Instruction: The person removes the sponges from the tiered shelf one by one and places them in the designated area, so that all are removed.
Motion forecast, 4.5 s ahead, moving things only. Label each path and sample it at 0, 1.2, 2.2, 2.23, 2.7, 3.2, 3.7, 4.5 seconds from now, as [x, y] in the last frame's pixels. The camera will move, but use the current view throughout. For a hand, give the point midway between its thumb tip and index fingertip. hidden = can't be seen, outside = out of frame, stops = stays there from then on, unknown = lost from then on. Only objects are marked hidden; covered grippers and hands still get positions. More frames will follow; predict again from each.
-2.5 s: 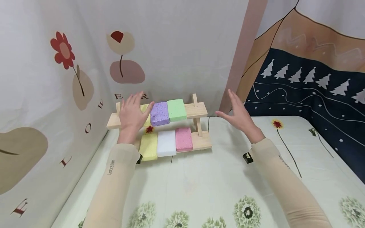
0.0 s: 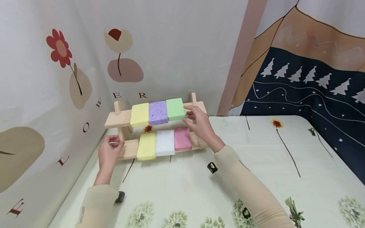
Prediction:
green sponge: [176, 109] [177, 108] [188, 107] [188, 107] [195, 106] [207, 107] [217, 109] [223, 114]
right hand: [179, 113] [180, 114] [192, 112] [192, 112] [199, 112] [212, 113] [221, 116] [227, 120]

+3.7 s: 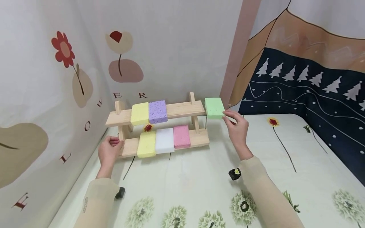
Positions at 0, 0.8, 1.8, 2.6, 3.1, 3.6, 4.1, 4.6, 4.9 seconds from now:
green sponge: [214, 108] [220, 112] [220, 118] [219, 126] stops
right hand: [219, 114] [224, 118] [225, 122] [223, 130] [224, 131] [224, 133] [224, 132] [225, 129] [223, 124]

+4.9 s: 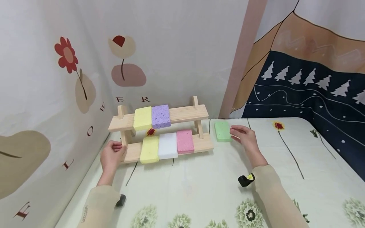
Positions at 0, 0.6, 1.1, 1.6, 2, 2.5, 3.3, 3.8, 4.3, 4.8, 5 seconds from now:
purple sponge: [161, 117] [161, 117] [161, 117] [161, 117] [161, 117] [161, 117] [161, 117] [164, 114] [171, 112] [183, 109] [187, 107]
right hand: [227, 128] [220, 123] [208, 118] [193, 117] [177, 118] [167, 117] [164, 119] [168, 117] [176, 114] [187, 112] [191, 111]

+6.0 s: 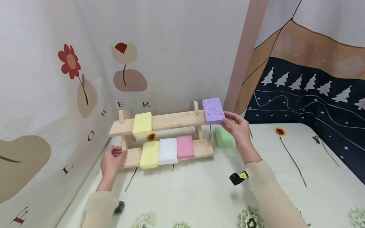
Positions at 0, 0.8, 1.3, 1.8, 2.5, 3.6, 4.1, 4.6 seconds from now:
purple sponge: [213, 111] [236, 121] [241, 129] [239, 134] stops
right hand: [220, 116] [243, 127] [247, 134] [245, 137] [245, 139] [247, 135] [238, 126] [219, 120]

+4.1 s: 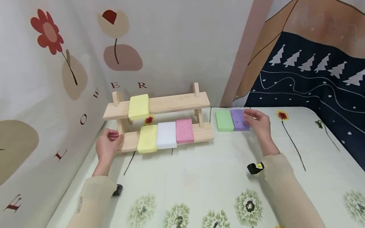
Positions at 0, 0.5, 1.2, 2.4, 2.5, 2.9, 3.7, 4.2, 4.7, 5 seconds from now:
yellow sponge: [139, 107] [139, 107] [139, 107] [139, 107] [139, 107] [139, 107] [139, 107] [140, 107] [144, 106] [147, 105]
right hand: [241, 112] [221, 106] [191, 104] [151, 109] [149, 109] [144, 108] [142, 108] [143, 109] [147, 109] [150, 108]

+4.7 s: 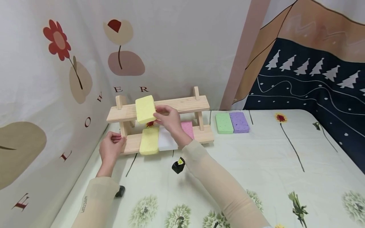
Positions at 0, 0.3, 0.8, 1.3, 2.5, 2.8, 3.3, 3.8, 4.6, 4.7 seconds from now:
yellow sponge: [145, 109] [149, 108] [156, 108] [163, 108] [177, 113] [180, 115] [190, 114] [202, 113] [222, 113] [224, 114]
right hand: [149, 111] [152, 111] [160, 110] [166, 110] [181, 117] [185, 118] [196, 119] [208, 117] [229, 118] [231, 118]

